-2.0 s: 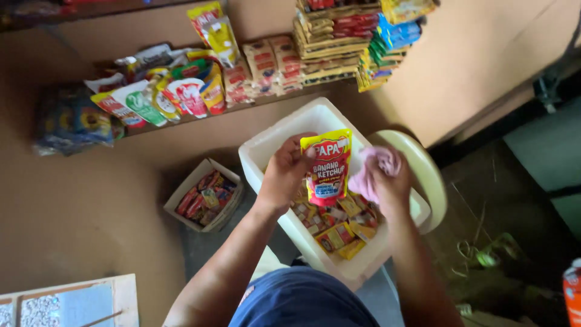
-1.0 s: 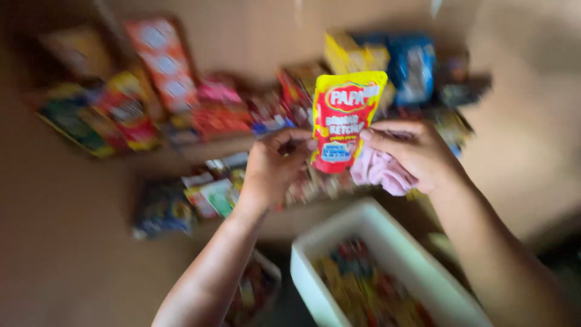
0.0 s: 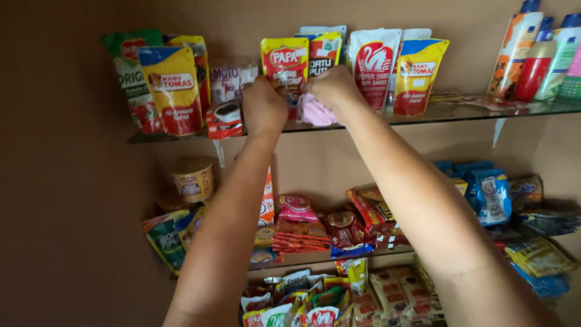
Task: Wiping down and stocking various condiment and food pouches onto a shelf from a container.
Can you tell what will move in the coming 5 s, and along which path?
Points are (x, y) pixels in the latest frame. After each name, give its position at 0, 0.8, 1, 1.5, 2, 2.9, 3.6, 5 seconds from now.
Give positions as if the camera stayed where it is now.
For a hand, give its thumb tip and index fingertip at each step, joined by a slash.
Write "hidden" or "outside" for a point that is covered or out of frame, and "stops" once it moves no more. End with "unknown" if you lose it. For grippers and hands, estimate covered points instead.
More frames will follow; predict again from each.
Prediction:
pink cloth: (315, 109) (324, 115) (357, 135) outside outside outside outside outside
left hand: (278, 91)/(271, 89) (291, 100)/(272, 79) (317, 111)/(312, 95) outside outside outside outside outside
right hand: (305, 89)/(307, 90) (310, 85)/(313, 89) (339, 102)/(342, 103) (467, 325)/(466, 326) outside outside outside outside

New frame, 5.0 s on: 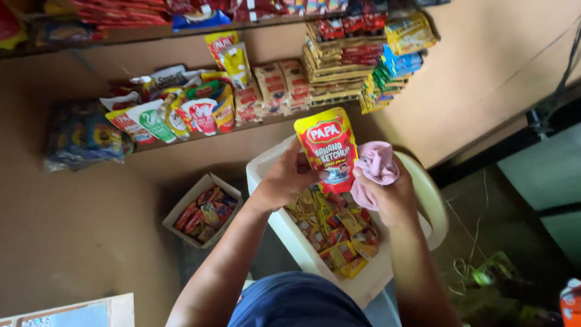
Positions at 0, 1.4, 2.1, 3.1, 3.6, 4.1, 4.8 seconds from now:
pink cloth: (375, 171) (332, 38) outside outside outside (365, 68) (380, 218)
Papa banana ketchup pouch: (328, 151) outside hidden hidden hidden hidden hidden
left hand: (326, 175)/(320, 141) outside unknown
right hand: (359, 173)/(368, 158) outside unknown

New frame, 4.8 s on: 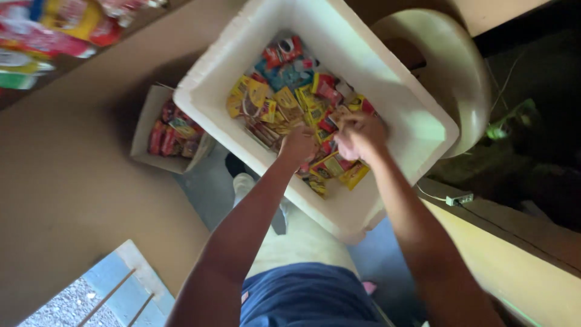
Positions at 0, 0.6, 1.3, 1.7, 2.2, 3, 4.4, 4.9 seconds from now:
pink cloth: (346, 145) (339, 155) (323, 180) (258, 189) (320, 135) (267, 228) (295, 187) (309, 148)
Papa banana ketchup pouch: hidden hidden (310, 159) (241, 173) (226, 169) (239, 202) (194, 132) (187, 144)
left hand: (312, 138)/(315, 132) (317, 135)/(313, 140) (284, 133)/(340, 132) (207, 137)/(275, 109) (184, 130)/(258, 106) (258, 176)/(282, 162) (172, 104)/(214, 83) (196, 127)/(215, 98)
right hand: (345, 121)/(338, 118) (326, 151)/(326, 149) (314, 159)/(317, 140) (253, 181)/(246, 157) (337, 120)/(339, 80) (259, 224)/(228, 178) (281, 183)/(282, 127) (292, 136)/(309, 99)

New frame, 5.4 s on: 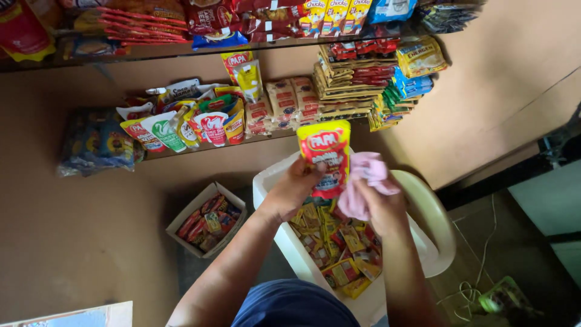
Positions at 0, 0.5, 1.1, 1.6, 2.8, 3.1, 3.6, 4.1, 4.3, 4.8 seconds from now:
pink cloth: (365, 183) (347, 166) outside outside outside outside (386, 203) (368, 246) (359, 261) (369, 240)
Papa banana ketchup pouch: (326, 159) (320, 137) hidden hidden hidden hidden hidden hidden hidden hidden
left hand: (324, 165)/(329, 159) (298, 148)/(301, 138) unknown
right hand: (357, 178)/(360, 169) (336, 150)/(347, 147) outside outside outside outside (380, 197)/(384, 193) (366, 251)/(365, 238) (360, 263)/(361, 253) (371, 242)/(376, 233)

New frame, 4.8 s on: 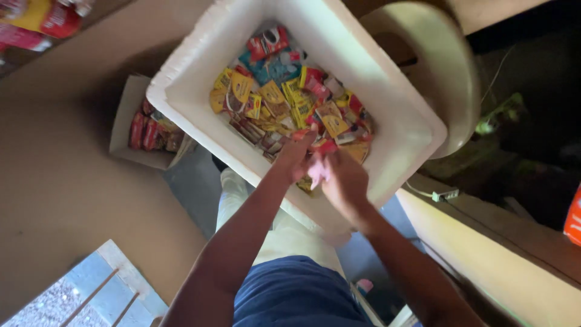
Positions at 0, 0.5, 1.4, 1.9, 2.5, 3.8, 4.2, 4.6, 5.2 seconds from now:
pink cloth: (319, 171) (347, 177) (262, 226) (302, 230) (260, 258) (253, 214) (312, 233) (323, 270) (319, 188)
Datu Puti soy sauce pouch: (316, 144) (288, 144) (219, 182) (252, 154) (273, 136) (216, 173) (262, 216) (259, 228) (237, 194)
left hand: (312, 130)/(315, 135) (275, 126)/(289, 116) (166, 152)/(221, 141) (202, 124)/(236, 121) (243, 146)/(258, 129) (181, 186)/(237, 144) (204, 226)/(188, 149) (247, 214)/(250, 193) (180, 220)/(200, 193)
right hand: (321, 171)/(326, 161) (326, 169)/(337, 146) (246, 221)/(266, 189) (311, 226)/(294, 184) (250, 254)/(253, 249) (240, 214)/(247, 199) (289, 207)/(289, 203) (300, 267)/(289, 209) (298, 166)/(312, 147)

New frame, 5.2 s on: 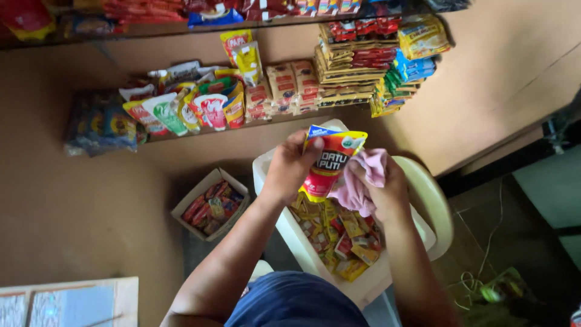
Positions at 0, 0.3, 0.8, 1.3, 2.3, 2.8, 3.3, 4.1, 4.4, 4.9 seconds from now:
pink cloth: (361, 183) (351, 168) outside outside outside outside (350, 122) (339, 202) (329, 186) (343, 180)
Datu Puti soy sauce pouch: (330, 163) (324, 142) outside outside outside hidden hidden hidden hidden hidden
left hand: (321, 145)/(327, 143) (317, 118)/(325, 112) outside unknown
right hand: (354, 168)/(362, 160) (345, 148)/(351, 144) outside outside outside unknown

